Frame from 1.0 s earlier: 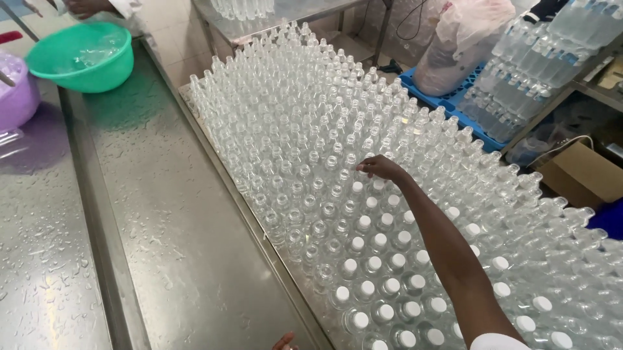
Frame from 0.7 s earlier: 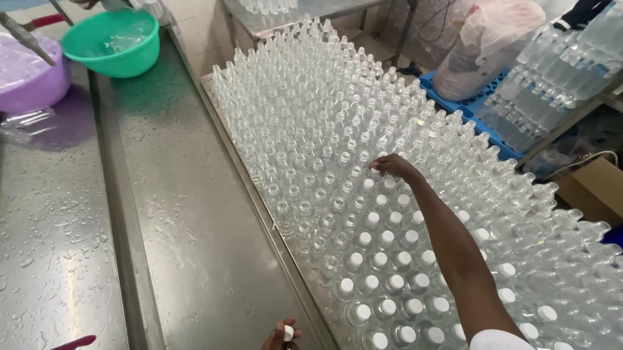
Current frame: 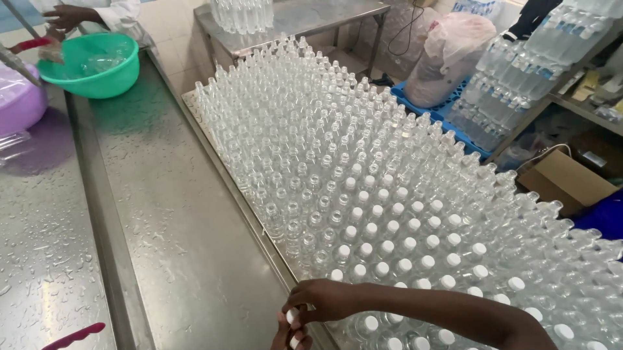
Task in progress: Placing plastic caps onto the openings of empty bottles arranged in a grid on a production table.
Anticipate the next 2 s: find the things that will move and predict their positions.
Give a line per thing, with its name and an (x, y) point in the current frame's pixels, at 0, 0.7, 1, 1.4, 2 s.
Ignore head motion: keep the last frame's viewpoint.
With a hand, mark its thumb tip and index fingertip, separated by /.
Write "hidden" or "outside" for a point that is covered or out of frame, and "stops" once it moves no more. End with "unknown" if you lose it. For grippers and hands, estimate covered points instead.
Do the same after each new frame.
white plastic bottle cap: (292, 316) (345, 194) stops
white plastic bottle cap: (295, 341) (292, 349) outside (294, 327) (309, 334)
left hand: (279, 311)/(299, 306) (288, 344)/(285, 328) (291, 340)/(288, 329) (290, 319)/(288, 308) (314, 333)/(293, 293)
right hand: (297, 323)/(284, 314) (338, 192)/(344, 194) (341, 197)/(339, 198) (337, 199)/(336, 195) (317, 337)/(298, 333)

